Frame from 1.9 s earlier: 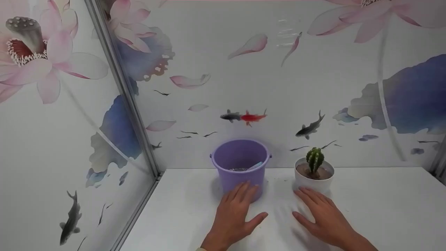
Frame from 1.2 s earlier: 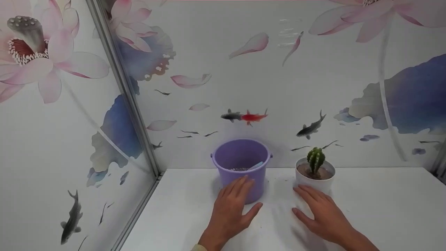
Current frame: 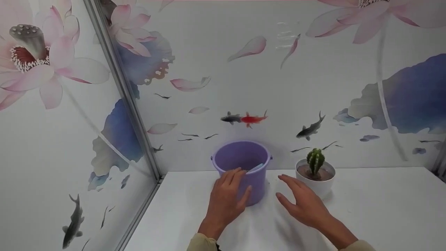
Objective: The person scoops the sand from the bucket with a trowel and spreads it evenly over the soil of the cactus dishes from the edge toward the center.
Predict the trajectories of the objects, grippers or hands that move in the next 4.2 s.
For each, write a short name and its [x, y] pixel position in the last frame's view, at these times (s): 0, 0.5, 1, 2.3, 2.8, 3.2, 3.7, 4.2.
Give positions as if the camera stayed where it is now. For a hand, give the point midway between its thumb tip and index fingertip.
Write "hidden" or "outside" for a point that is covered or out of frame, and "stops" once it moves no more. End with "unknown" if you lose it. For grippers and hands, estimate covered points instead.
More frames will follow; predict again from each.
light blue trowel: [255, 168] [255, 168] [255, 168] [254, 168] [256, 166] [258, 164] [257, 164] [244, 157]
left hand: [251, 179] [250, 175] [247, 172] [255, 167] [265, 167] [263, 168] [262, 167] [251, 159]
right hand: [280, 185] [275, 178] [270, 164] [268, 156] stops

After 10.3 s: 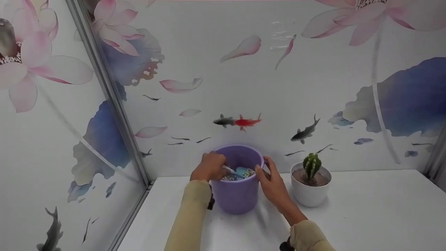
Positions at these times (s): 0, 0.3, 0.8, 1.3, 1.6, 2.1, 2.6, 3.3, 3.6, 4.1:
light blue trowel: [236, 172] [236, 171] [235, 170] [235, 168] [234, 168] [232, 168] [233, 167] [238, 163] [243, 162] [254, 163]
left hand: [232, 170] [231, 171] [229, 170] [228, 169] [227, 169] [226, 169] [225, 168] [230, 164] [235, 163] [246, 164]
right hand: [262, 161] [262, 161] [261, 162] [261, 161] [261, 161] [268, 172] [281, 184] [314, 187] [324, 181] [322, 178]

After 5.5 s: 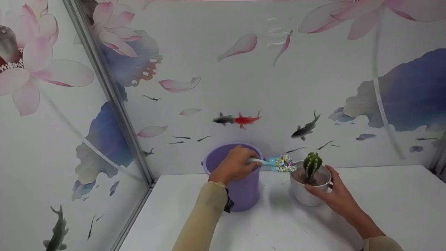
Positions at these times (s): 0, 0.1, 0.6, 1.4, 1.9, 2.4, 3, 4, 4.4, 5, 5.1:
light blue trowel: [270, 163] [270, 163] [271, 163] [274, 163] [274, 162] [274, 161] [275, 161] [279, 158] [283, 157] [287, 158] [286, 158]
left hand: [263, 165] [263, 165] [265, 163] [267, 163] [267, 162] [267, 162] [268, 161] [271, 158] [274, 158] [278, 157] [278, 157]

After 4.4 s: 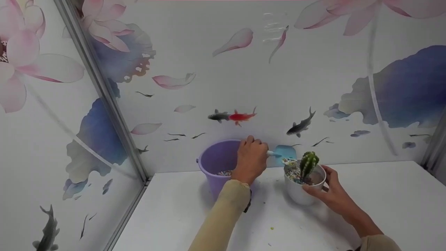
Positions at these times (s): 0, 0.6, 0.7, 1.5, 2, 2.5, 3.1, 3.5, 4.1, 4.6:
light blue trowel: [278, 154] [282, 155] [282, 155] [279, 150] [268, 146] [260, 147] [249, 150] [242, 152] [228, 155] [220, 159]
left hand: [270, 155] [273, 154] [274, 154] [269, 149] [258, 149] [250, 150] [240, 154] [232, 157] [219, 160] [211, 162]
right hand: [315, 175] [315, 175] [315, 175] [315, 175] [315, 175] [315, 175] [317, 175] [319, 173] [296, 184] [272, 177]

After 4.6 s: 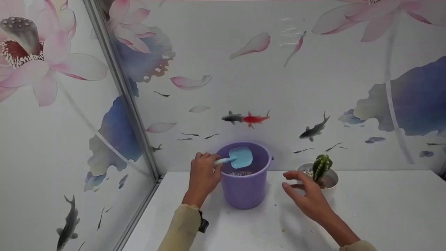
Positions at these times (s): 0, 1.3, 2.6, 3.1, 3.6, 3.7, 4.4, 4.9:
light blue trowel: [233, 159] [230, 165] hidden hidden hidden hidden [236, 173] [242, 173]
right hand: [285, 179] [266, 159] [266, 160] unknown

